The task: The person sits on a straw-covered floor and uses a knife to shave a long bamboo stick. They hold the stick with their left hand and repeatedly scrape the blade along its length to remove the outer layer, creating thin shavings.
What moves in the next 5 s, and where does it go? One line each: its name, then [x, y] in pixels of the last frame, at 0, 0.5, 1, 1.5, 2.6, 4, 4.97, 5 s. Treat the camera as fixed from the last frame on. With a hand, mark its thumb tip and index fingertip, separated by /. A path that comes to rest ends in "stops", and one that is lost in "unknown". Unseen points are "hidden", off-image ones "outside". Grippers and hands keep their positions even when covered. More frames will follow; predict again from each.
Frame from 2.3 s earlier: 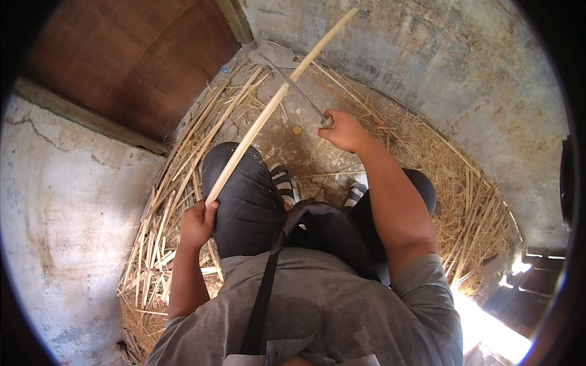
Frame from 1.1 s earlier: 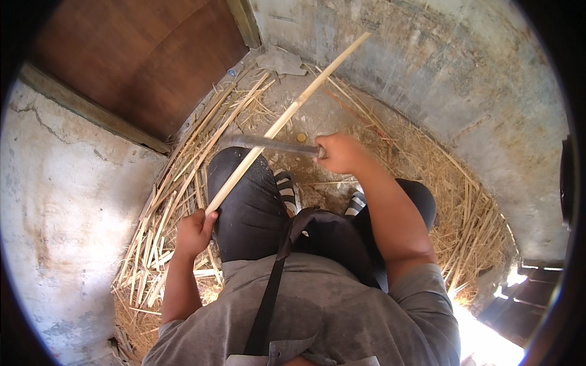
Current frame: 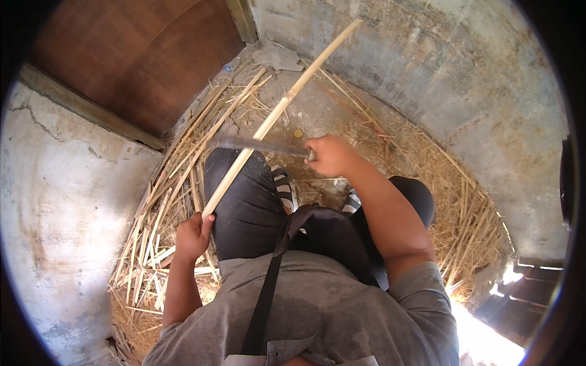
long-bladed knife: [267, 147] [306, 98] [295, 110] [291, 112] [275, 127] [274, 127] [298, 119] [290, 126]
right hand: [311, 162]/[309, 149] [329, 138]/[335, 126] [323, 140]/[329, 129] [320, 147]/[324, 132] [311, 155]/[316, 140] [309, 155]/[313, 141] [320, 149]/[325, 135] [315, 155]/[319, 139]

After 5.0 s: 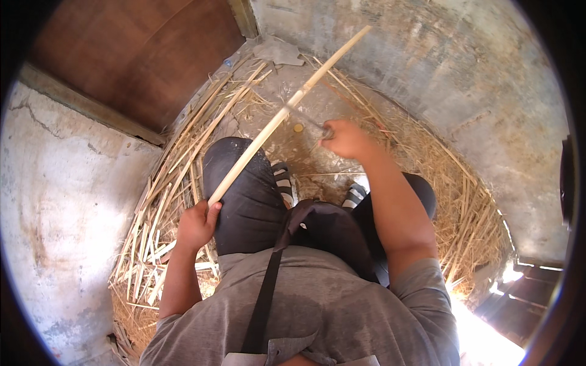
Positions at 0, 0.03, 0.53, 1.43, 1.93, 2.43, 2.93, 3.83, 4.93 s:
long-bladed knife: [298, 113] [290, 120] [304, 111] [309, 110] [267, 143] [262, 146] [317, 103] [308, 85] [256, 148]
right hand: [320, 143]/[325, 129] [315, 150]/[319, 133] [321, 142]/[326, 129] [321, 140]/[327, 126] [307, 159]/[310, 143] [307, 164]/[308, 151] [324, 135]/[331, 121] [324, 131]/[333, 118] [304, 166]/[304, 148]

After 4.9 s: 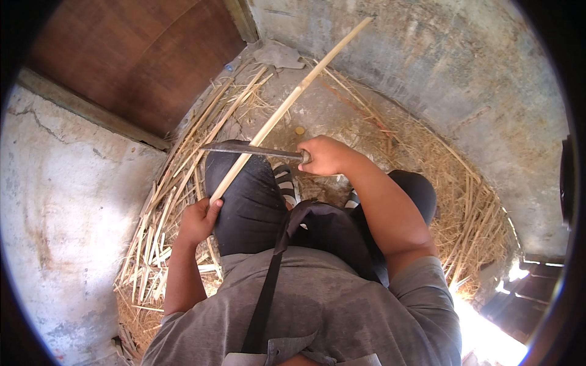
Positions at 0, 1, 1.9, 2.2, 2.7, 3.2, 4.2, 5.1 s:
long pale shaved bamboo stick: [281, 110] [276, 108] [179, 112] [166, 137] hidden hidden hidden hidden
long-bladed knife: [257, 150] [333, 84] [402, 95] [405, 87] [396, 119] [398, 122] [386, 124] [392, 127]
flat tan bamboo strip: hidden [195, 201] [195, 201] [195, 201] [195, 201] [195, 203] [181, 202] [204, 218]
left hand: [220, 202]/[212, 212] [220, 204]/[211, 215] [148, 190]/[136, 187] [186, 206]/[177, 204] [227, 256]/[216, 256] [217, 253]/[216, 260] [185, 264]/[185, 272] [221, 299]/[208, 300]
right hand: [305, 167]/[305, 150] [347, 119]/[353, 114] [405, 135]/[411, 134] [413, 137]/[420, 134] [415, 156]/[422, 151] [414, 157]/[422, 150] [407, 159]/[414, 149] [409, 159]/[416, 146]

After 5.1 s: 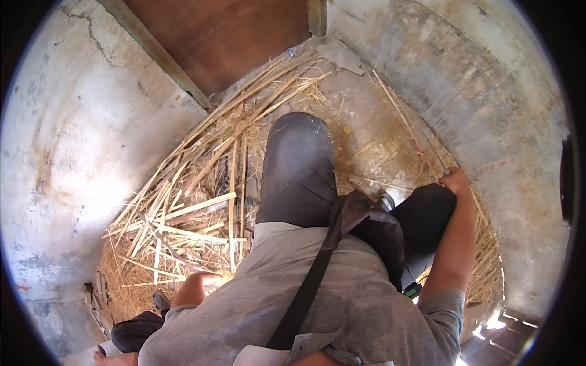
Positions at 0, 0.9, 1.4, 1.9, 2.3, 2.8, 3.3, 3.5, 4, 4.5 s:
long-bladed knife: [433, 149] [446, 149] [442, 149] [443, 150] [444, 150] [443, 151] [447, 153] [444, 152] [443, 150] [440, 146]
flat tan bamboo strip: [233, 183] [233, 183] [228, 187] [207, 180] stops
narrow brown bamboo strip: [244, 190] [244, 190] [244, 190] [244, 190] [244, 190] [244, 190] [244, 190] [242, 190] [239, 192] [229, 222]
left hand: [223, 272]/[208, 271] [243, 247]/[232, 254] [247, 247]/[243, 248] [216, 249]/[205, 245] [255, 246]/[242, 243] [247, 248]/[241, 248] [247, 246]/[239, 244] [242, 245]/[236, 245] [232, 252]/[231, 257] [213, 258]/[217, 265]

